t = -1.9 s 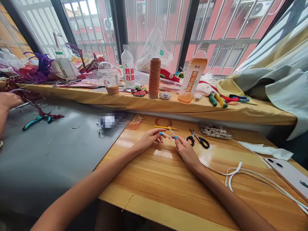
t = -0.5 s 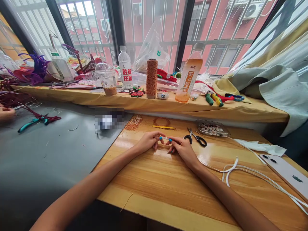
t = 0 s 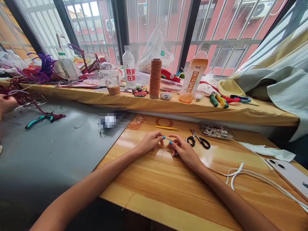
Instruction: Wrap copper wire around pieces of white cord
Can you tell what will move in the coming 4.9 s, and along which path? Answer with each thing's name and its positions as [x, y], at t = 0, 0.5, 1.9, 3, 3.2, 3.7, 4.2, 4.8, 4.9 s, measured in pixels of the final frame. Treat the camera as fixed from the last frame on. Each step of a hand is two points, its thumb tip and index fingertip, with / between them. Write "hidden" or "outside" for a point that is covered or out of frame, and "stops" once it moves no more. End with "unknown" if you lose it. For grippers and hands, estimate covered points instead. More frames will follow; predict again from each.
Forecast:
short white cord pieces: [168, 139] [166, 135] [170, 131] [170, 134] [169, 133] [168, 133] [171, 136] [170, 140] [170, 140]
left hand: [165, 138]/[165, 139] [159, 130]/[159, 131] [157, 128]/[158, 128] [160, 131]/[159, 131] [158, 131]/[158, 131] [157, 130]/[158, 131] [166, 141]/[168, 136] [163, 144]/[169, 141] [164, 144]/[168, 141]
right hand: [171, 142]/[168, 139] [172, 140]/[173, 141] [183, 132]/[183, 134] [181, 134]/[180, 136] [180, 133]/[179, 136] [179, 133]/[179, 138] [176, 136]/[174, 138] stops

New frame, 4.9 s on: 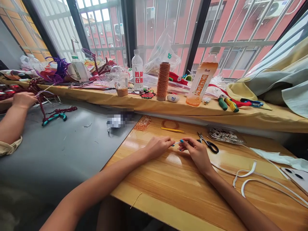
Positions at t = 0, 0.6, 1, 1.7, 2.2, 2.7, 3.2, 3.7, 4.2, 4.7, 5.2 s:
short white cord pieces: [177, 143] [179, 141] [179, 142] [179, 139] [180, 139] [181, 137] [179, 137] [184, 142] [183, 147] [186, 147] [183, 153]
left hand: [170, 147]/[175, 144] [167, 144]/[167, 144] [172, 147]/[174, 146] [167, 143]/[173, 139] [170, 140]/[172, 137] [170, 140]/[169, 141] [166, 137]/[166, 138] [172, 147]/[174, 149] [176, 141]/[175, 141] [177, 158]/[188, 151] [177, 154]/[183, 151]
right hand: [182, 140]/[181, 141] [187, 137]/[186, 137] [186, 138]/[181, 140] [188, 137]/[186, 138] [190, 136]/[187, 136] [190, 137]/[187, 135] [189, 137]/[186, 136] [192, 137]/[191, 136] [184, 139]/[181, 140] [187, 139]/[183, 140] [184, 141]/[180, 141]

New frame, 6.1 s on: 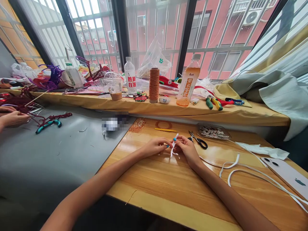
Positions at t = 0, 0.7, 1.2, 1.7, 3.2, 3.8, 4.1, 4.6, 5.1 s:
left hand: [168, 147]/[173, 148] [168, 147]/[171, 148] [172, 146]/[174, 146] [173, 144]/[174, 144] [169, 140]/[168, 140] [171, 142]/[172, 141] [170, 141]/[170, 142] [169, 141]/[167, 144] [168, 142]/[166, 145]
right hand: [174, 140]/[174, 140] [171, 145]/[170, 145] [173, 142]/[170, 144] [176, 140]/[172, 141] [170, 147]/[164, 146] [171, 149]/[167, 152] [170, 148]/[166, 148] [170, 149]/[167, 149] [170, 150]/[170, 153]

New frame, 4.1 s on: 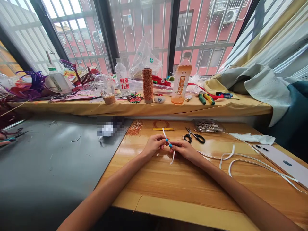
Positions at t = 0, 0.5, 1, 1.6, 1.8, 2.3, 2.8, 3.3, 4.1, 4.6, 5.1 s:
short white cord pieces: [169, 143] [168, 145] [168, 146] [174, 140] [172, 142] [173, 136] [173, 139] [175, 140] [173, 142] [175, 139] [174, 139]
left hand: [170, 140]/[169, 140] [168, 140]/[167, 143] [167, 141]/[166, 143] [171, 147]/[171, 141] [171, 147]/[173, 144] [167, 139]/[166, 139] [168, 143]/[169, 141] [170, 144]/[170, 145] [171, 143]/[169, 139] [169, 148]/[173, 147] [169, 146]/[170, 145]
right hand: [169, 146]/[166, 147] [169, 147]/[166, 148] [170, 149]/[170, 151] [174, 140]/[172, 145] [172, 141]/[172, 147] [172, 141]/[171, 143] stops

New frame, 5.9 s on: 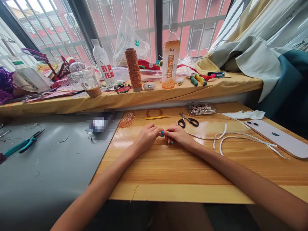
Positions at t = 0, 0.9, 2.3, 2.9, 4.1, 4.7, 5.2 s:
left hand: [162, 134]/[163, 132] [159, 131]/[160, 134] [161, 133]/[162, 135] [163, 129]/[165, 134] [160, 125]/[163, 123] [159, 127]/[162, 124] [161, 128]/[163, 126]
right hand: [162, 131]/[165, 139] [162, 134]/[163, 140] [164, 130]/[162, 133] [164, 127]/[158, 126] [164, 129]/[159, 129] [166, 131]/[161, 129] [167, 132]/[162, 130]

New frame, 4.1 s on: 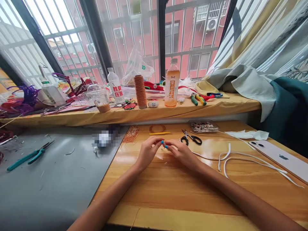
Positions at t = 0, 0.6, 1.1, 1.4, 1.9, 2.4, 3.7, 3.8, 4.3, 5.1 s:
short white cord pieces: [163, 145] [162, 145] [164, 145] [165, 145] [161, 151] [160, 155] [160, 139] [157, 132] [153, 132] [160, 119]
yellow stick tool: [160, 133] [160, 133] [160, 133] [164, 133] [181, 138] [191, 135] stops
left hand: [162, 142]/[165, 140] [161, 144]/[165, 141] [163, 145]/[165, 143] [162, 142]/[163, 138] [170, 151]/[175, 146] [159, 128]/[160, 129] [150, 94]/[150, 96] [150, 96]/[150, 98] [145, 95]/[146, 98] [116, 71]/[121, 76]
right hand: [166, 146]/[162, 146] [168, 148]/[163, 146] [169, 149]/[164, 147] [169, 148]/[166, 149] [167, 155]/[162, 152] [167, 158]/[161, 157] [164, 139]/[161, 140] [162, 132]/[160, 134] [158, 133]/[155, 132] [163, 120]/[161, 122]

